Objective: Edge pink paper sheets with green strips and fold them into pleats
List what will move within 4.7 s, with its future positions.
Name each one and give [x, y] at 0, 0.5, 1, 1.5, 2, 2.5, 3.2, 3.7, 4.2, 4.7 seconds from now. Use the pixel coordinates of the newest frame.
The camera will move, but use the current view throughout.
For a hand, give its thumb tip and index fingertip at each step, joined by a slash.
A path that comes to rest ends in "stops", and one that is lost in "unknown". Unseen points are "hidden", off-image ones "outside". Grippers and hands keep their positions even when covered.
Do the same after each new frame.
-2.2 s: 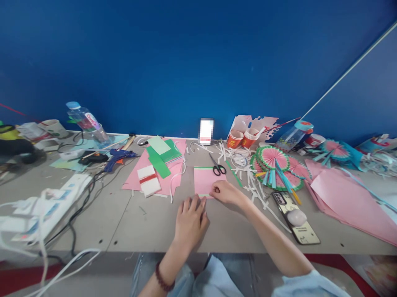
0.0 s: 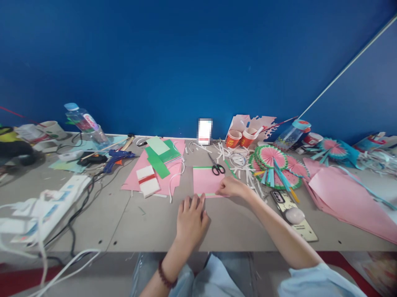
pink paper sheet with green edging: [209, 181] [209, 181] [209, 181] [209, 181] [209, 181] [212, 185] [216, 193] [215, 193] [220, 196] [230, 207]
black-handled scissors: [215, 166] [215, 166] [215, 166] [215, 166] [215, 166] [213, 166] [212, 168] [198, 174] stops
green paper strip: [233, 172] [233, 172] [233, 172] [233, 172] [233, 172] [233, 172] [238, 176] [245, 170] [255, 171] [238, 187]
pale green paper strip: [210, 196] [210, 195] [211, 195] [210, 195] [210, 195] [218, 197] [226, 202] [229, 195] [231, 189] [230, 187]
left hand: [201, 211]/[205, 195] [201, 211]/[205, 194] [201, 211]/[205, 195] [201, 211]/[204, 194] [194, 208]/[195, 194] [203, 213]/[210, 202] [224, 198]/[231, 187] [225, 195]/[224, 181] [223, 194]/[221, 181] [227, 203]/[227, 190]
right hand: [217, 193]/[227, 195] [218, 192]/[228, 194] [229, 191]/[235, 192] [222, 208]/[214, 195] [217, 209]/[210, 195] [235, 188]/[231, 183] [242, 181]/[240, 181] [247, 177]/[240, 172] [258, 169]/[254, 169] [232, 181]/[229, 175]

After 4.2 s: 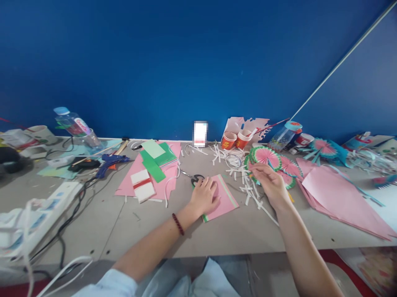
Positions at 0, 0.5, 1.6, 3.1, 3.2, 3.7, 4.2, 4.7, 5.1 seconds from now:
pink paper sheet with green edging: [217, 198] [227, 210] [227, 208] [226, 208] [226, 208] [226, 208] [228, 208] [229, 206] [226, 205]
green paper strip: [250, 173] [234, 189] [215, 189] [214, 190] [214, 190] [214, 190] [216, 189] [219, 188] [220, 187]
left hand: [219, 197]/[218, 183] [224, 205]/[223, 193] [220, 211]/[217, 198] stops
right hand: [253, 171]/[249, 171] [228, 183]/[225, 177] [210, 185]/[210, 185] [211, 186]/[210, 185] [211, 186]/[209, 185] [211, 185]/[209, 185] [212, 186]/[213, 184] [221, 184]/[221, 184] [222, 184]/[222, 184]

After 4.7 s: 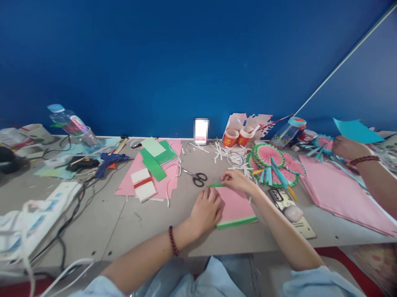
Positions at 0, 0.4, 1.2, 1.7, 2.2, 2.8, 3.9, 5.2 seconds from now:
right hand: [223, 182]/[223, 182] [224, 182]/[224, 182] [224, 182]/[226, 182] [234, 183]/[232, 183] [235, 184]/[235, 183] [235, 185]/[236, 184] [224, 199]/[218, 189] [237, 193]/[232, 183]

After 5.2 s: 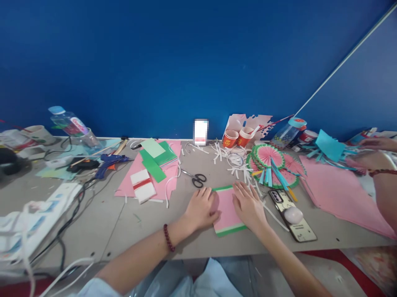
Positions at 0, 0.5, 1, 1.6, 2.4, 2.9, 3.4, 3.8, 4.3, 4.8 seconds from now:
pink paper sheet with green edging: [229, 210] [229, 213] [221, 210] [217, 205] [220, 200] [222, 199] [222, 198] [224, 205] [218, 216] [216, 218]
green paper strip: [225, 188] [225, 191] [220, 188] [220, 185] hidden hidden hidden [222, 182] [217, 191] [217, 194]
pale green paper strip: [225, 191] [225, 193] hidden hidden hidden hidden hidden [222, 184] [217, 193] hidden
left hand: [219, 211]/[217, 196] [214, 203]/[216, 190] [210, 187]/[210, 187] [210, 186]/[209, 185] [209, 194]/[217, 195] [213, 205]/[221, 204] [212, 198]/[217, 195] [206, 182]/[198, 193] [210, 188]/[211, 192] [215, 195]/[212, 193]
right hand: [236, 194]/[232, 184] [233, 192]/[231, 192] [231, 190]/[230, 190] [227, 186]/[227, 189] [233, 187]/[228, 187] [232, 187]/[227, 187] [232, 186]/[229, 185] [232, 184]/[231, 187] [222, 193]/[221, 193] [219, 196]/[220, 197]

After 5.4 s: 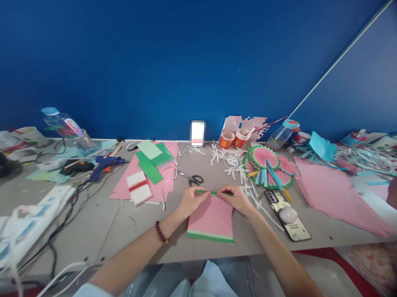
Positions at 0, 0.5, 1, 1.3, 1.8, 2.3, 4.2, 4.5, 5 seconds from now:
pink paper sheet with green edging: [212, 215] [211, 213] [210, 215] [211, 214] [209, 207] [208, 202] [205, 206] [204, 197] [202, 196]
black-handled scissors: [190, 178] [190, 178] [190, 178] [190, 178] [190, 178] [190, 178] [192, 175] [206, 158] [207, 154]
green paper strip: [213, 192] [214, 190] [214, 191] [214, 191] [213, 186] [213, 181] [211, 183] [210, 174] [207, 180]
pale green paper strip: hidden hidden hidden hidden [213, 188] [213, 185] [211, 187] [209, 178] hidden
left hand: [209, 193]/[210, 193] [208, 189]/[206, 191] [209, 191]/[206, 194] [208, 189]/[205, 195] [204, 183]/[195, 193] [198, 178]/[190, 189] [193, 175]/[196, 180] [193, 173]/[194, 181] [198, 176]/[194, 184]
right hand: [217, 194]/[217, 196] [217, 193]/[219, 197] [216, 196]/[217, 197] [217, 194]/[218, 197] [220, 189]/[219, 193] [227, 180]/[225, 195] [203, 188]/[199, 186] [212, 169]/[210, 168] [201, 176]/[201, 178]

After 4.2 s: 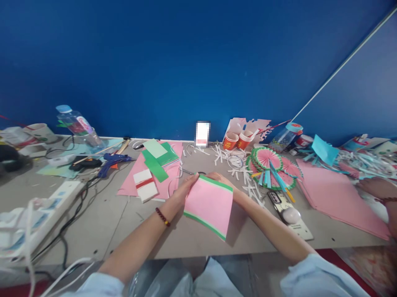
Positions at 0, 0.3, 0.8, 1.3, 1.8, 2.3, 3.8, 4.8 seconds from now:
pink paper sheet with green edging: [210, 205] [209, 195] [207, 195] [215, 172] [208, 165] [205, 179] stops
black-handled scissors: [198, 174] [211, 158] [214, 154] stops
green paper strip: [216, 182] [215, 174] [212, 179] [199, 181] hidden hidden hidden hidden
pale green paper strip: [216, 186] [214, 177] hidden hidden hidden hidden hidden hidden
left hand: [199, 174]/[202, 179] [199, 172]/[200, 180] [203, 175]/[199, 183] [201, 170]/[200, 173] [191, 176]/[197, 171] [196, 193]/[197, 193] [219, 189]/[218, 190] [218, 189]/[220, 192]
right hand: [207, 188]/[203, 185] [216, 169]/[214, 168] [206, 176]/[206, 178] [227, 159]/[225, 155] [229, 171]/[224, 170] [222, 191]/[218, 190] [221, 187]/[220, 189] [224, 188]/[224, 190]

